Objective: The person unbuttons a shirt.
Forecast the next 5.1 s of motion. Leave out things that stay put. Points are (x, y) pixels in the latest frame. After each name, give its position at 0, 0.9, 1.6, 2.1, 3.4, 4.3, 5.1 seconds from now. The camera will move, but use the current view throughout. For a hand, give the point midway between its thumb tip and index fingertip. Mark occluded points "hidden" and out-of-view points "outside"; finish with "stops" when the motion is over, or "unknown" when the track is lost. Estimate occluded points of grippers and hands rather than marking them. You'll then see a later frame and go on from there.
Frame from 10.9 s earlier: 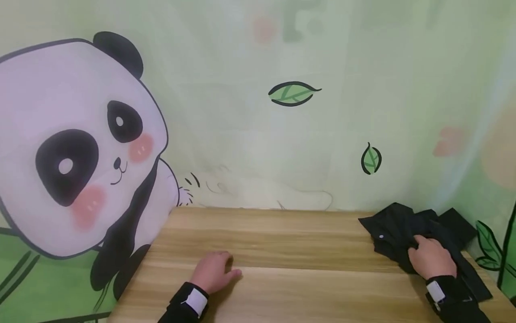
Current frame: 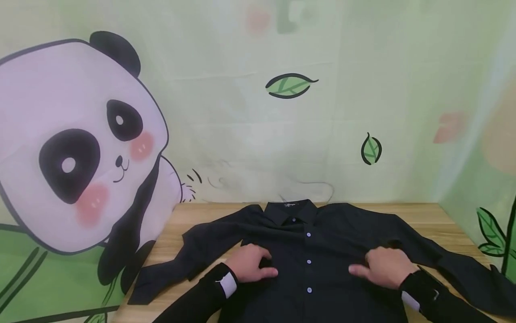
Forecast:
black button-up shirt: (310, 265) (314, 266) (312, 267) (307, 290) (305, 278) (304, 279) (309, 280)
left hand: (271, 253) (266, 223) (264, 219) (261, 276) (293, 221) (295, 225) (300, 236)

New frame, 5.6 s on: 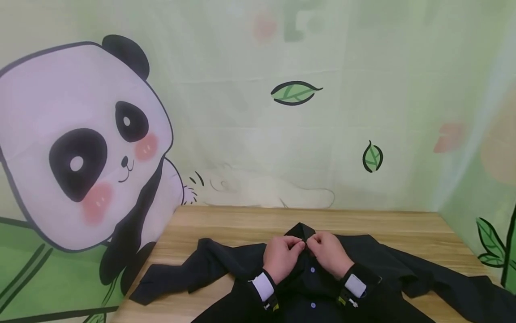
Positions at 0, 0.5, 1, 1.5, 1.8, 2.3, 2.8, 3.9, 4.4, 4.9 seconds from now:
left hand: (298, 236) (298, 236) (296, 235) (297, 238) (290, 235) (282, 225) (302, 247) (297, 246) (299, 245) (284, 237)
right hand: (304, 240) (298, 239) (299, 237) (299, 237) (307, 235) (319, 230) (316, 225) (301, 242) (301, 242) (321, 231)

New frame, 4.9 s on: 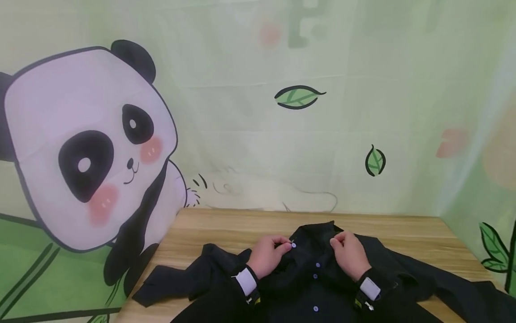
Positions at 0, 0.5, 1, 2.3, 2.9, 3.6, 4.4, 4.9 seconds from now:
left hand: (287, 240) (285, 239) (310, 255) (304, 249) (302, 246) (279, 236) (307, 260) (308, 259)
right hand: (323, 234) (323, 231) (314, 234) (308, 250) (307, 247) (327, 235) (319, 234) (307, 257)

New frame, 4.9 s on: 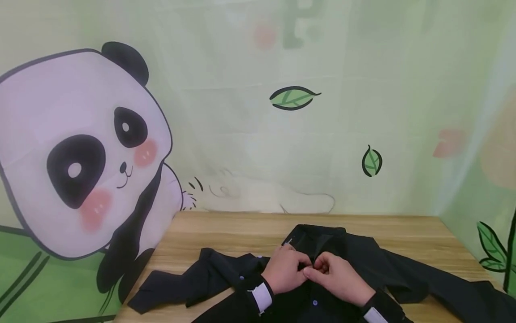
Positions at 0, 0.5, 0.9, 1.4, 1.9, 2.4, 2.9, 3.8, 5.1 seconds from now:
left hand: (306, 262) (301, 263) (302, 268) (303, 265) (287, 255) (312, 250) (306, 281) (304, 280) (302, 274)
right hand: (304, 260) (305, 265) (304, 264) (305, 262) (320, 254) (315, 251) (318, 248) (307, 276) (302, 276)

